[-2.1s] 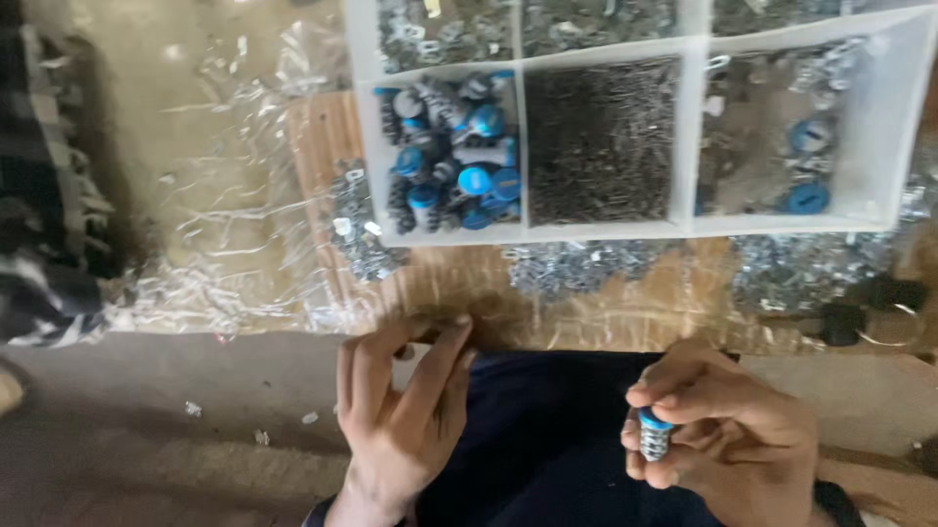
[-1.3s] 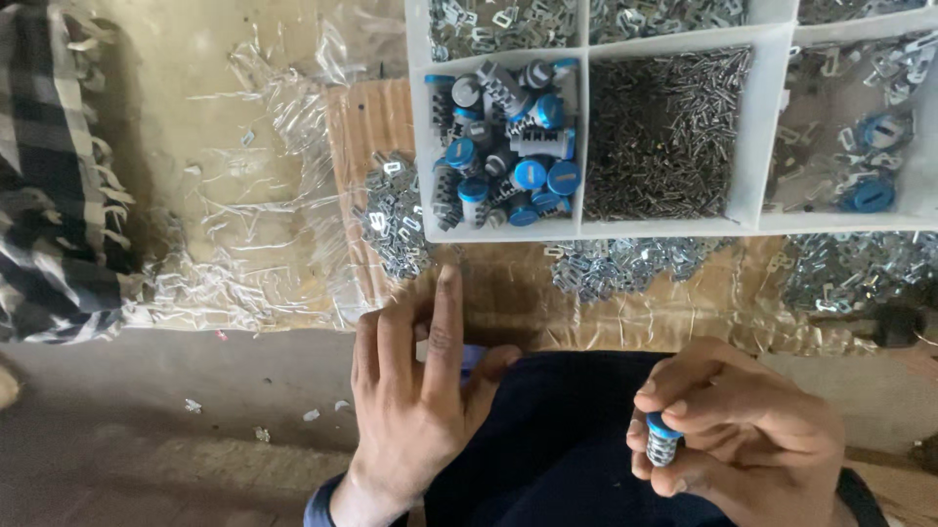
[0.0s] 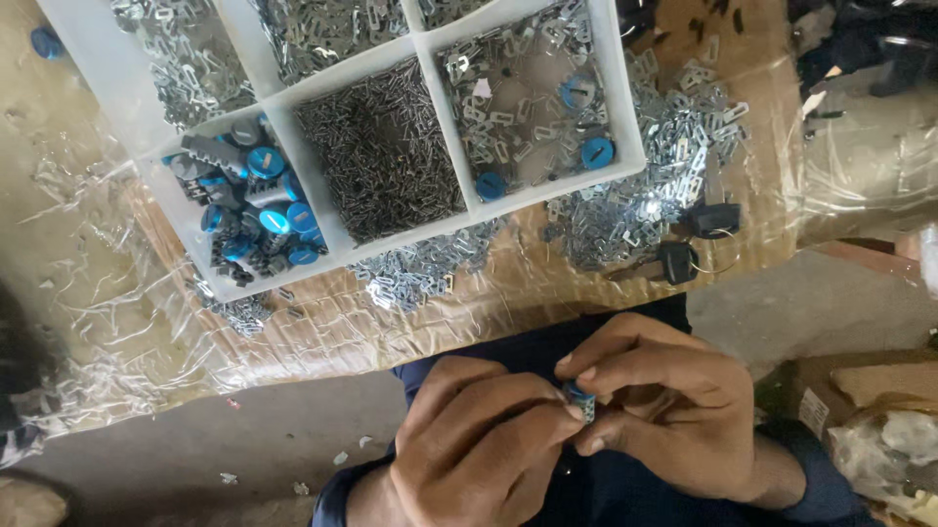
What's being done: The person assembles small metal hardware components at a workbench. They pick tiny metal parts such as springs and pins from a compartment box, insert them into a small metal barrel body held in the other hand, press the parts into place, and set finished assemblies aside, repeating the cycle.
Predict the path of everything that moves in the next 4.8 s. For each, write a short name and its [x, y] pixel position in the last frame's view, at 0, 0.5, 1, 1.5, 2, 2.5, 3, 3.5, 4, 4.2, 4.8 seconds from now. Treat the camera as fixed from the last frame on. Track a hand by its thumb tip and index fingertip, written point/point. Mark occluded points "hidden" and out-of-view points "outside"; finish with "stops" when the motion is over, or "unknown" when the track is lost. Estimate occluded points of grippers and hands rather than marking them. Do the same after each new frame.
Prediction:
blue-capped lock barrel: [580, 401] [562, 402] [586, 398] [561, 400] [536, 386] [557, 384] [515, 403] [549, 422] [521, 402] [534, 397] [516, 421]
left hand: [580, 416]/[574, 408] [492, 355]/[481, 313] [466, 348]/[455, 334] [469, 358]/[466, 345] [424, 380]/[412, 381] [545, 406]/[534, 411] [493, 430]/[484, 436] [459, 361]/[442, 324] [439, 391]/[439, 381] [475, 407]/[457, 411] [504, 437]/[472, 402]
right hand: [596, 420]/[591, 373] [572, 430]/[562, 371] [589, 431]/[589, 367] [572, 426]/[566, 368] [546, 419]/[539, 353] [573, 410]/[563, 354] [534, 415]/[519, 370] [559, 444]/[552, 383] [542, 428]/[527, 359] [546, 424]/[535, 367] [535, 441]/[510, 386]

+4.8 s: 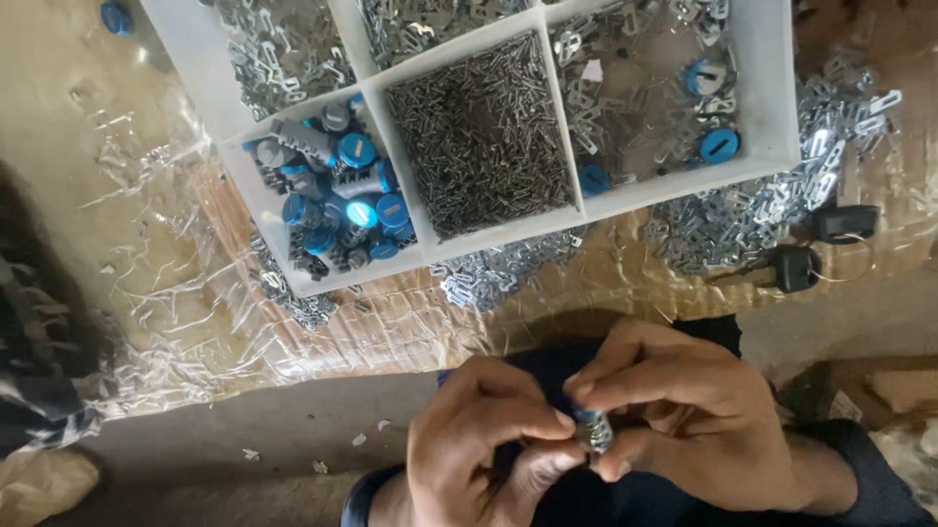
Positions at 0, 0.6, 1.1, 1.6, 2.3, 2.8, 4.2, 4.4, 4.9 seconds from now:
blue-capped lock barrel: [595, 426] [620, 399] [604, 406] [649, 468] [649, 394] [597, 486] hidden hidden hidden
blue-capped lock barrel: hidden hidden hidden hidden hidden hidden [308, 228] [576, 153] [617, 109]
pair of black-headed keys on a ring: [821, 246] [821, 246] [821, 246] [821, 246] [452, 463] hidden hidden hidden hidden
left hand: [583, 442]/[556, 406] [508, 388]/[503, 386] [581, 426]/[569, 423] [656, 492]/[666, 454] [597, 453]/[551, 433] [583, 503]/[557, 493] [336, 217]/[290, 175] unknown
right hand: [616, 449]/[589, 389] [629, 438]/[618, 356] [618, 425]/[610, 372] [661, 502]/[639, 462] [677, 394]/[662, 355] [616, 479]/[611, 453] [603, 141]/[549, 17] [612, 195]/[529, 122] [663, 136]/[645, 57]

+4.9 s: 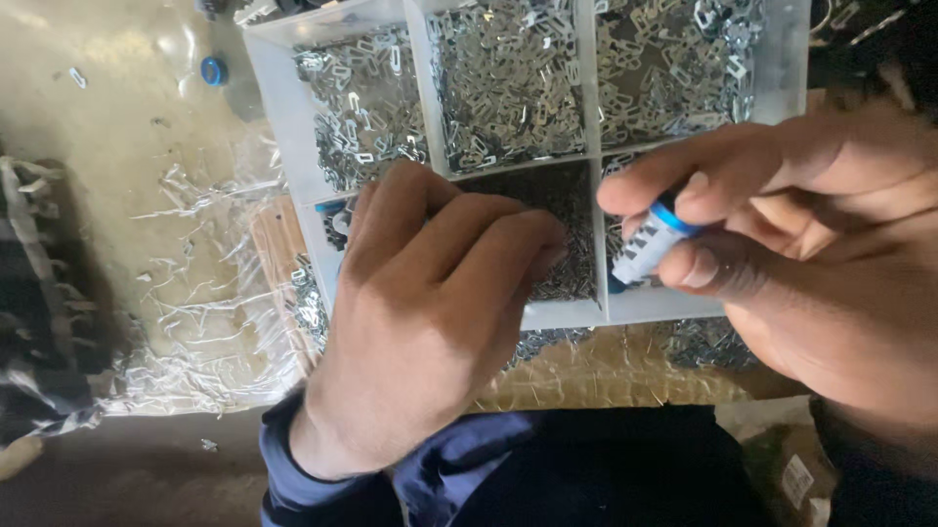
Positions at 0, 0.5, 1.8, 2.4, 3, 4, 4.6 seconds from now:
blue-capped lock barrel: [652, 242] [658, 219] [657, 222] [645, 220] [624, 263] [620, 256] [642, 201]
left hand: [529, 276]/[534, 247] [545, 249]/[552, 210] [568, 234]/[543, 228] [588, 231]/[569, 200] [591, 288]/[573, 263] [587, 294]/[565, 271] [579, 252]/[547, 236]
right hand: [686, 267]/[683, 214] [686, 243]/[664, 188] [653, 263]/[688, 185] [644, 264]/[687, 177] [634, 307]/[655, 245] [629, 299]/[650, 226] [648, 253]/[675, 171]

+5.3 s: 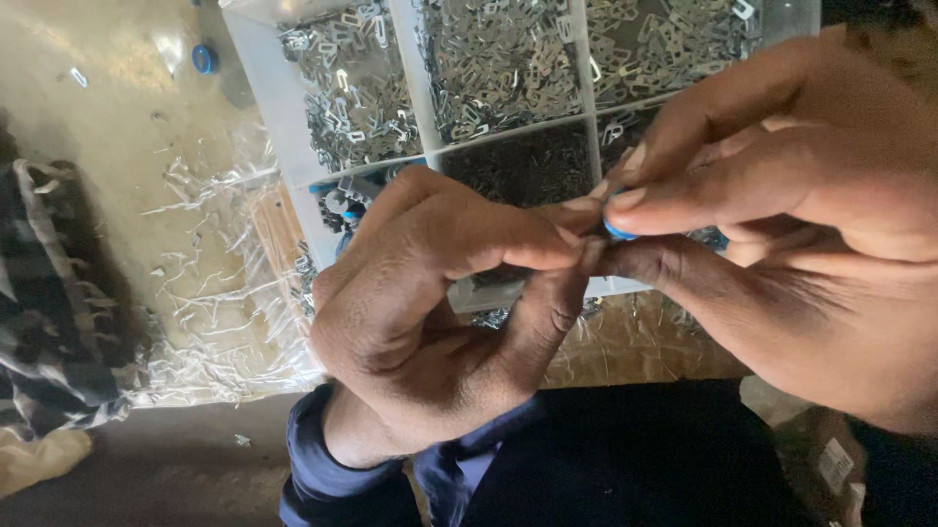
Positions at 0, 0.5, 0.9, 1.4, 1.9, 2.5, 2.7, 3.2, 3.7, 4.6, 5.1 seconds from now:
blue-capped lock barrel: [620, 224] [635, 176] [629, 215] [622, 220] [623, 194] [617, 200] [619, 198] [612, 195] [624, 233] [823, 455] [727, 472]
left hand: [579, 262]/[552, 245] [577, 195]/[543, 186] [590, 250]/[565, 233] [587, 248]/[567, 224] [585, 214]/[549, 172] [575, 218]/[558, 201] [568, 205]/[543, 195] [539, 205]/[518, 200] [578, 273]/[553, 248] [836, 367]/[859, 334] unknown
right hand: [626, 259]/[624, 202] [652, 220]/[663, 135] [633, 266]/[651, 178] [625, 267]/[640, 193] [637, 238]/[647, 162] [642, 220]/[621, 157] [653, 220]/[634, 157] [652, 223]/[621, 165] [627, 286]/[630, 205] [789, 499]/[849, 448] [721, 506]/[753, 475]

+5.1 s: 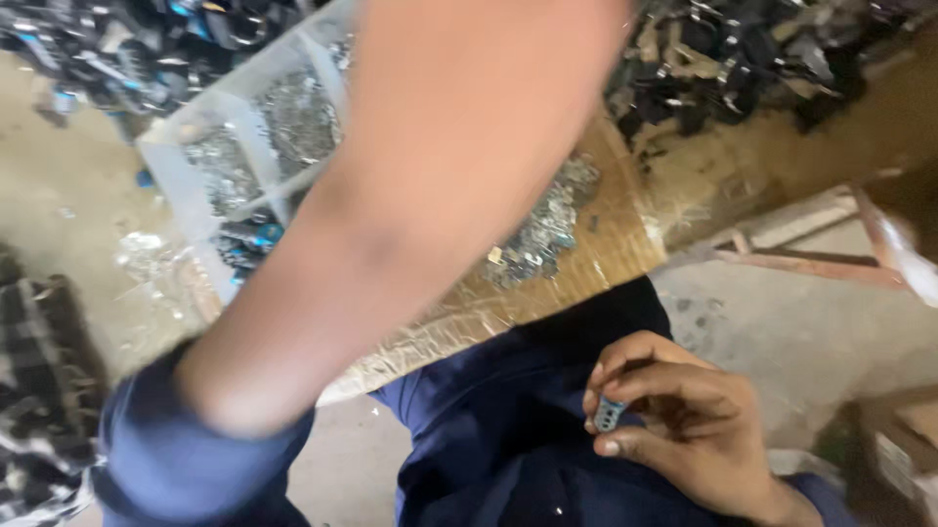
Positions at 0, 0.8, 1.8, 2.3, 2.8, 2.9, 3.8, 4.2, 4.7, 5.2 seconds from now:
blue-capped lock barrel: [608, 411] [674, 242] [456, 449] [492, 417] [496, 441] [509, 418] [527, 420] [510, 413] [524, 403] [462, 433]
right hand: [616, 446]/[622, 404] [664, 284]/[705, 223] [468, 468]/[451, 424] [508, 442]/[495, 387] [516, 456]/[490, 417] [523, 438]/[505, 392] [529, 445]/[522, 399] [519, 446]/[506, 389] [535, 431]/[525, 381] [472, 466]/[452, 413]

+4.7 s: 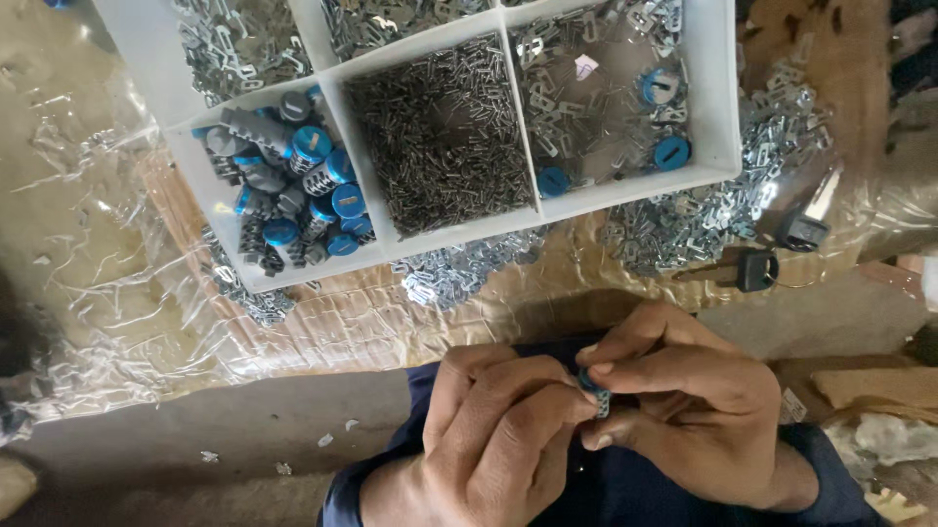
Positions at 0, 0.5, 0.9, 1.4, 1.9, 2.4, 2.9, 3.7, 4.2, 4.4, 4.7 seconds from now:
blue-capped lock barrel: [596, 394] [532, 430] [602, 426] [571, 432] [626, 427] [599, 402] [656, 407] [578, 400] [501, 443] [522, 433] [554, 429]
left hand: [590, 389]/[580, 389] [450, 396]/[411, 360] [418, 389]/[418, 386] [569, 459]/[567, 438] [541, 346]/[545, 315] [580, 417]/[569, 412] [615, 362]/[615, 329] [564, 437]/[555, 430] [405, 341]/[316, 290] [404, 332]/[318, 285] [424, 354]/[344, 295]
right hand: [603, 425]/[605, 371] [538, 466]/[525, 407] [609, 454]/[609, 392] [593, 455]/[578, 419] [624, 443]/[629, 392] [613, 424]/[610, 368] [658, 432]/[657, 387] [592, 427]/[584, 379] [515, 471]/[499, 417] [531, 471]/[516, 413] [560, 456]/[554, 409]

